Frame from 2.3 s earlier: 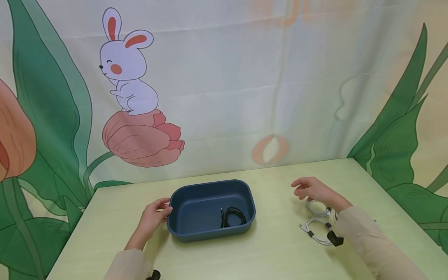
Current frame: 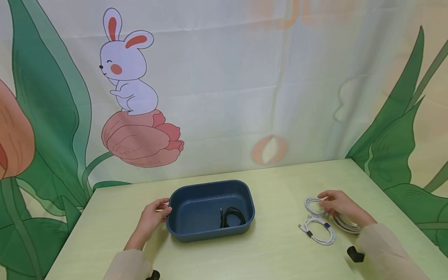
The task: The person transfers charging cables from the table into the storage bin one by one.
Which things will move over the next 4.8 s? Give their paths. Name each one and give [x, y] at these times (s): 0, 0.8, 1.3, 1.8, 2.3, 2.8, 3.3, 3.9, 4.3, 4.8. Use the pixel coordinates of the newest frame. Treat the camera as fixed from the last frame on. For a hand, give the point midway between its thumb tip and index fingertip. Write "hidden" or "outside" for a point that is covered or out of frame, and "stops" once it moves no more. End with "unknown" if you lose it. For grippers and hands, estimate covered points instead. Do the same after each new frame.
right hand: [302, 193] [304, 198] [304, 199] [303, 203] [304, 205] [303, 209] [303, 212] stops

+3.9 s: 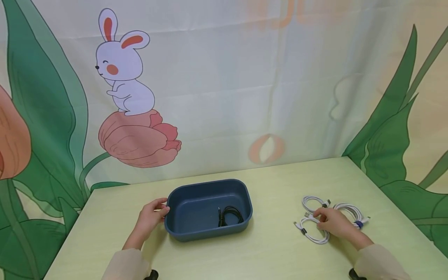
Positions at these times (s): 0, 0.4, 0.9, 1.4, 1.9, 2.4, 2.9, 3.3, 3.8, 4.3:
coiled white charging cable with black and blue ties: [314, 229] [314, 230] [313, 230] [313, 230] [312, 230] [311, 229] [312, 227] [311, 225] [309, 222] [308, 217]
right hand: [300, 212] [300, 213] [299, 211] [299, 211] [298, 211] [297, 212] [297, 208] [297, 207] [296, 203] [295, 200]

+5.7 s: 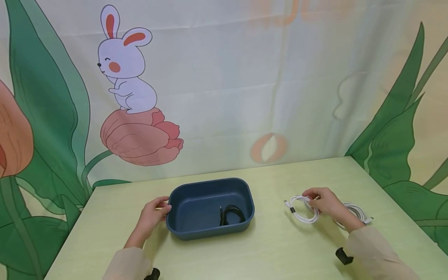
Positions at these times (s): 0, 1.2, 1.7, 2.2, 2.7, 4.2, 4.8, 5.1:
coiled white charging cable with black and blue ties: [304, 209] [298, 206] [295, 205] [293, 204] [292, 203] [283, 199] [279, 198] [278, 197]
right hand: [291, 192] [286, 189] [283, 188] [282, 186] [280, 186] [272, 183] [269, 182] [267, 182]

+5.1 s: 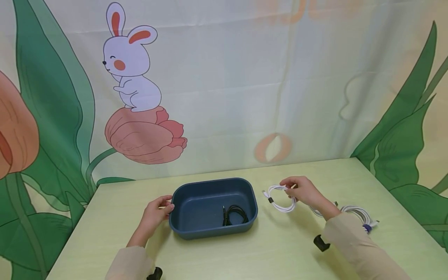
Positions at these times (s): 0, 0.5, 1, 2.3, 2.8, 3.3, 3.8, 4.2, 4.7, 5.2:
coiled white charging cable with black and blue ties: [281, 198] [276, 198] [272, 197] [264, 194] [261, 192] [259, 191] [255, 191] [252, 191] [249, 191] [245, 190]
right hand: [271, 183] [267, 181] [263, 181] [255, 179] [253, 177] [250, 177] [247, 177] [245, 177] [242, 176] [239, 176]

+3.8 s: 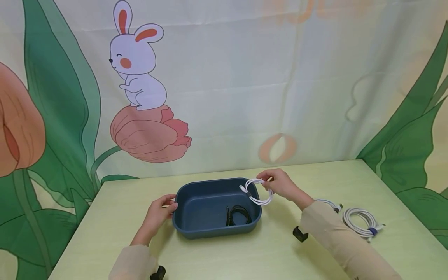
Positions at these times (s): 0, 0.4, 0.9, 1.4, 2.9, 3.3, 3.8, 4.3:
coiled white charging cable with black and blue ties: [259, 191] [256, 191] [253, 191] [249, 190] [241, 191] stops
right hand: [251, 177] [249, 177] [246, 176] [243, 176] [235, 176] stops

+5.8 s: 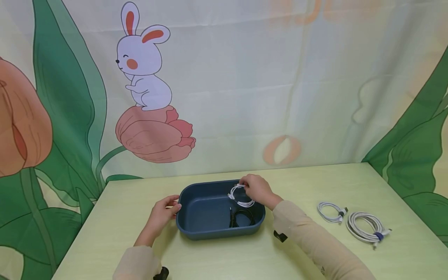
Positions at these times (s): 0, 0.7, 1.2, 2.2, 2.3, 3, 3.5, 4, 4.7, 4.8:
right hand: [236, 181] [234, 181] [234, 183] [233, 184] [233, 184] [233, 187] [231, 188] [228, 185] stops

